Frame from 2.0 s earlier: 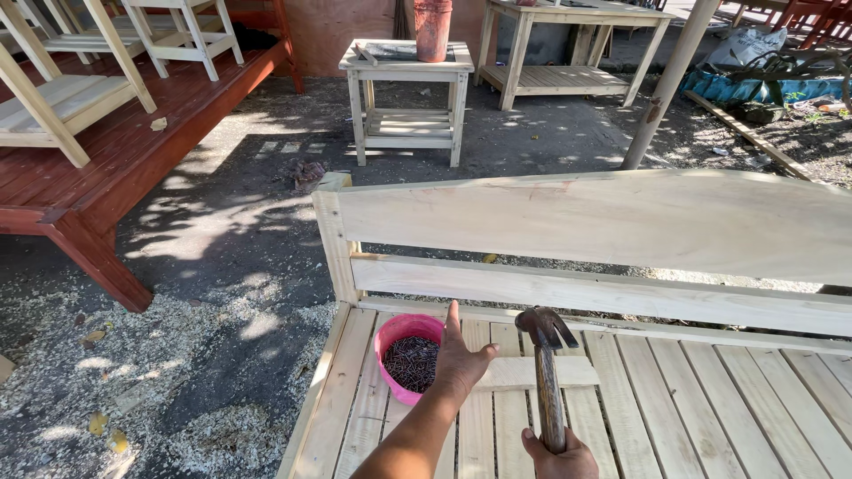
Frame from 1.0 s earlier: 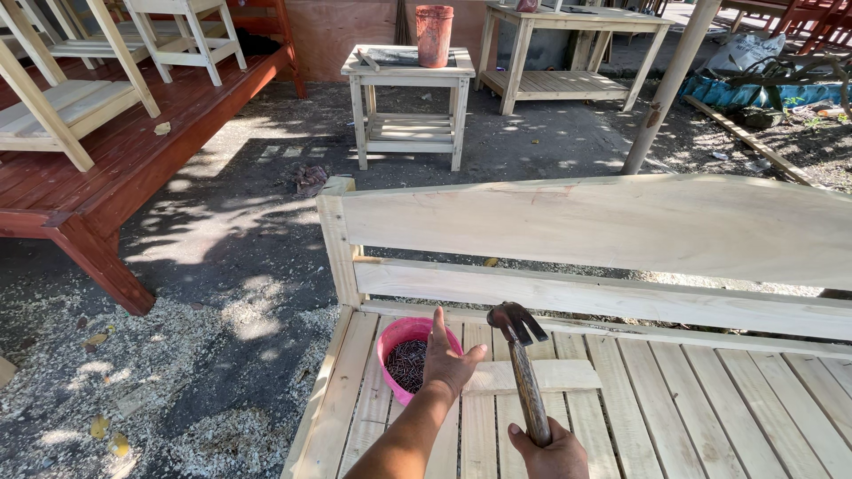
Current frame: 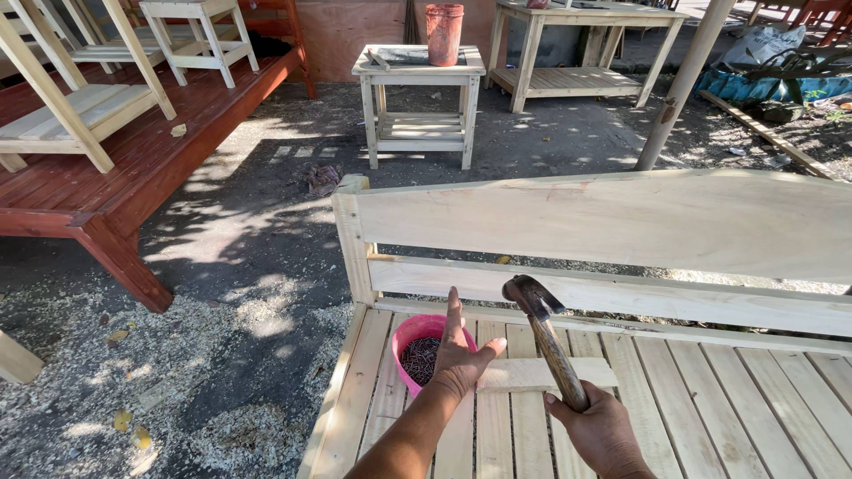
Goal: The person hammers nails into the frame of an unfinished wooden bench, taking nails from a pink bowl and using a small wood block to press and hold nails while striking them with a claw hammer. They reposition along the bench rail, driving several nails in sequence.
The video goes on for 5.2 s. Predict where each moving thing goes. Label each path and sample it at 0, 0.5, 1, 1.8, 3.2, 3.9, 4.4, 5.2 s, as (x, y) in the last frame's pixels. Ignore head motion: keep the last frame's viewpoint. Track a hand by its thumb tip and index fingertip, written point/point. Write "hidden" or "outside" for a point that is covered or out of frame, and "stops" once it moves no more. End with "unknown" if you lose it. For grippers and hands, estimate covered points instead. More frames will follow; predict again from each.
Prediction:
claw hammer with wooden handle: (551, 349) (553, 363) (562, 369) (582, 375) (720, 449) outside (614, 376) (416, 323)
pink bowl of nails: (425, 355) (425, 355) (425, 355) (442, 366) (575, 394) (691, 452) stops
left hand: (503, 345)/(447, 289) (513, 363)/(454, 293) (502, 357)/(475, 305) (451, 389)/(401, 375) (599, 448)/(598, 410) outside/(705, 432) (484, 413)/(454, 377) (301, 417)/(307, 417)
right hand: (548, 396)/(560, 407) (546, 410)/(562, 424) (551, 418)/(566, 436) (566, 422)/(580, 440) outside outside (563, 411)/(579, 440) (380, 362)/(392, 382)

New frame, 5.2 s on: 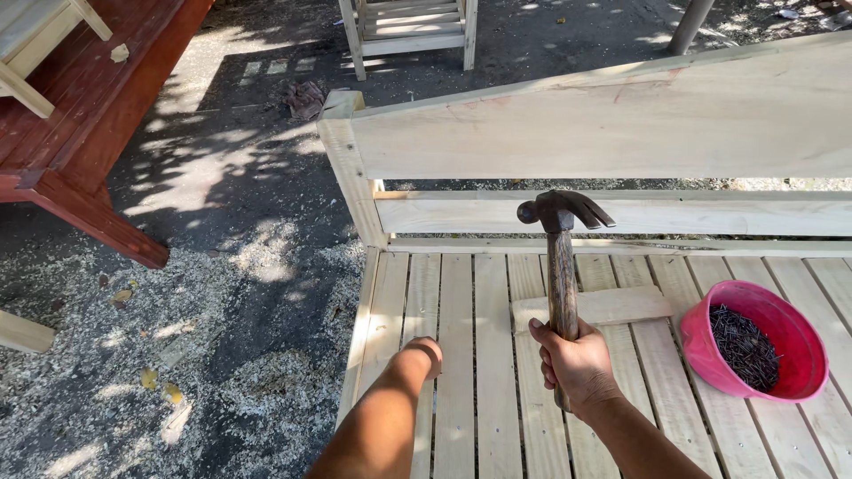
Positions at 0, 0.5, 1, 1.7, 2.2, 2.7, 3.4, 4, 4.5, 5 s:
claw hammer with wooden handle: (562, 282) (530, 277) (574, 312) outside outside outside outside outside outside (567, 406)
left hand: (431, 370)/(431, 367) (429, 361)/(426, 361) (486, 324)/(468, 304) (778, 384)/(702, 344) outside outside outside (714, 433)/(672, 367) (565, 438)/(529, 375) (467, 387)/(454, 341)
right hand: (532, 323)/(546, 341) (507, 317)/(519, 335) (544, 354)/(563, 375) outside outside outside outside outside outside (548, 440)/(571, 460)

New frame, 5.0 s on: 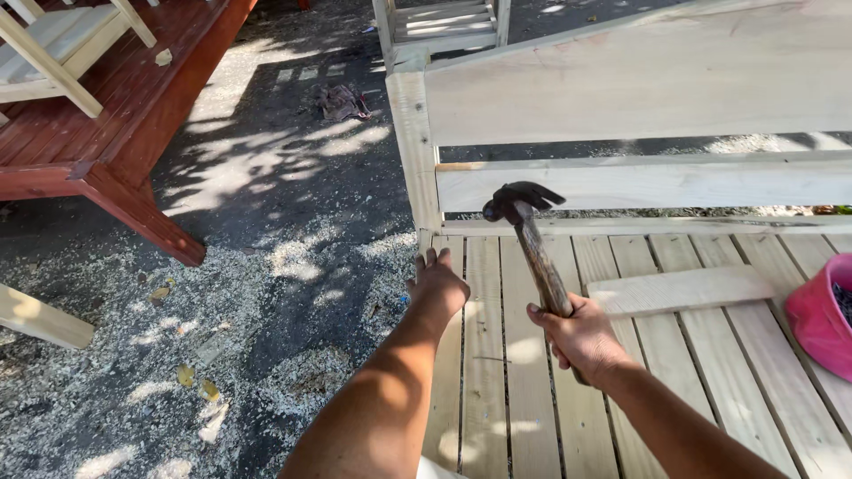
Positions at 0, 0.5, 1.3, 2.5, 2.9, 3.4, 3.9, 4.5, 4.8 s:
claw hammer with wooden handle: (543, 270) (509, 270) (503, 274) (540, 292) (540, 292) (540, 292) (540, 292) (533, 291) (527, 296)
small pale wood block: (680, 291) (680, 291) (680, 291) (680, 291) (691, 272) (534, 219) (466, 183) (437, 199) (447, 212)
left hand: (455, 284)/(443, 249) (465, 270)/(430, 239) (471, 266)/(426, 235) (621, 280)/(607, 235) (562, 275)/(567, 248) (517, 231)/(505, 197) (483, 191)/(471, 166) (446, 192)/(428, 168) (458, 201)/(438, 172)
right hand: (528, 307)/(550, 323) (501, 298)/(515, 312) (495, 276)/(494, 299) (666, 303)/(653, 272) (639, 289)/(615, 256) (511, 231)/(520, 174) (452, 177)/(469, 137) (528, 305)/(545, 281) (514, 299)/(523, 302)

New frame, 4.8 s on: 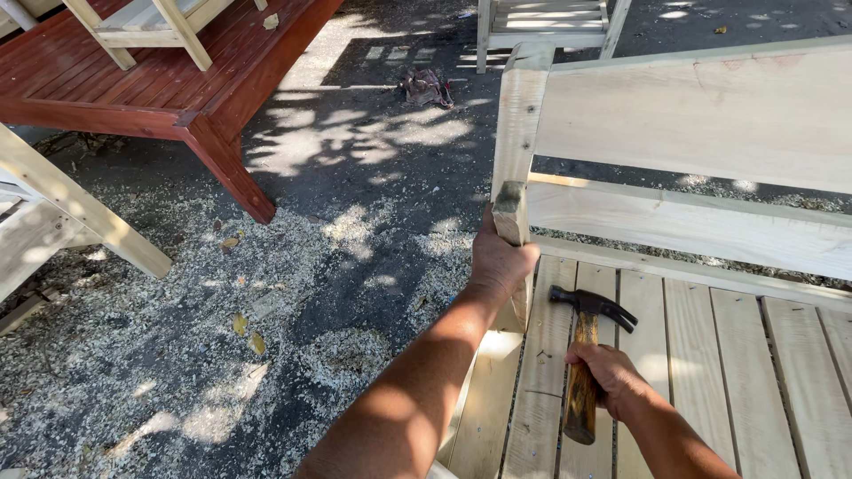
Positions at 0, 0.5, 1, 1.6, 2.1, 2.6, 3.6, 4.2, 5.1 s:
claw hammer with wooden handle: (584, 357) (603, 266) (617, 236) (603, 266) (597, 279) (623, 268) (655, 277) (635, 264) (617, 366)
small pale wood block: (514, 250) (525, 252) (530, 252) (542, 265) (546, 265) (539, 267) (537, 274) (539, 274) (523, 268)
left hand: (529, 244)/(513, 208) (551, 254)/(530, 216) (557, 258)/(542, 219) (564, 263)/(550, 221) (569, 264)/(560, 231) (561, 275)/(548, 235) (574, 253)/(556, 214) (575, 253)/(558, 227) (549, 245)/(538, 225)
right hand: (569, 355)/(577, 359) (577, 271)/(595, 271) (588, 256)/(612, 259) (580, 269)/(599, 273) (579, 294)/(604, 294) (602, 282)/(622, 287) (634, 292)/(655, 304) (618, 283)/(639, 291) (600, 383)/(602, 387)

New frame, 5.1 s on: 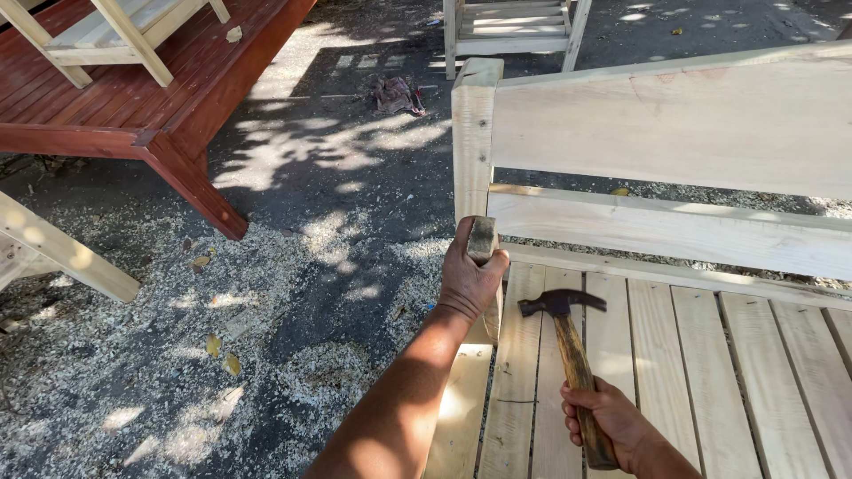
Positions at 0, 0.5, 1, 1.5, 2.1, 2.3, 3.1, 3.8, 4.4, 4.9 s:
claw hammer with wooden handle: (576, 366) (534, 255) (530, 258) (533, 253) (526, 286) (527, 273) (593, 321) (597, 330) (605, 286) (626, 275)
small pale wood block: (486, 273) (488, 267) (489, 263) (490, 263) (489, 263) (490, 266) (502, 267) (540, 277) (539, 277) (547, 281)
left hand: (502, 252)/(491, 232) (503, 246)/(490, 224) (503, 247)/(493, 225) (507, 249)/(499, 226) (503, 246)/(489, 221) (506, 247)/(491, 223) (525, 247)/(514, 224) (561, 258)/(552, 228) (560, 259)/(546, 232) (567, 262)/(551, 229)
right hand: (561, 383)/(564, 387) (534, 288)/(551, 293) (531, 290)/(548, 293) (530, 282)/(545, 287) (524, 302)/(541, 314) (529, 291)/(544, 304) (586, 335)/(602, 361) (588, 347)/(605, 371) (599, 309)/(604, 331) (626, 318)/(641, 341)

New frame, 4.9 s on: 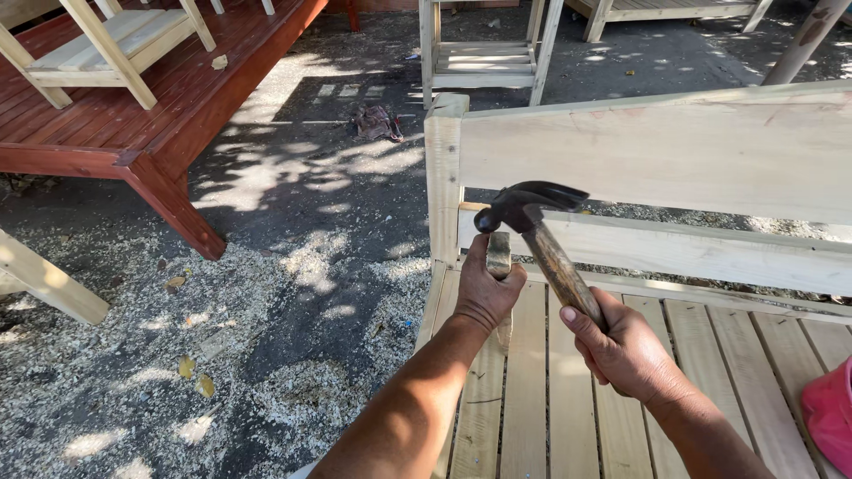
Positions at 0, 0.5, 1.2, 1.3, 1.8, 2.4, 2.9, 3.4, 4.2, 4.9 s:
claw hammer with wooden handle: (560, 273) (562, 273) (577, 271) (567, 276) (576, 321) (551, 330) (549, 283) (551, 307) (550, 306) (531, 303)
small pale wood block: (501, 282) (501, 281) (504, 289) (504, 291) (487, 304) (477, 300) (501, 298) (453, 279) (458, 274) (460, 271)
left hand: (516, 265)/(503, 237) (521, 269)/(504, 247) (525, 276)/(505, 251) (522, 282)/(502, 256) (502, 304)/(484, 270) (490, 303)/(470, 269) (519, 297)/(504, 264) (468, 272)/(452, 239) (473, 271)/(466, 242) (476, 268)/(468, 236)
right hand: (559, 308)/(574, 328) (564, 308)/(578, 320) (572, 305)/(581, 313) (567, 312)/(586, 324) (573, 352)/(585, 362) (550, 353)/(564, 370) (549, 310)/(566, 325) (553, 332)/(569, 347) (549, 328)/(564, 347) (531, 322)/(548, 334)

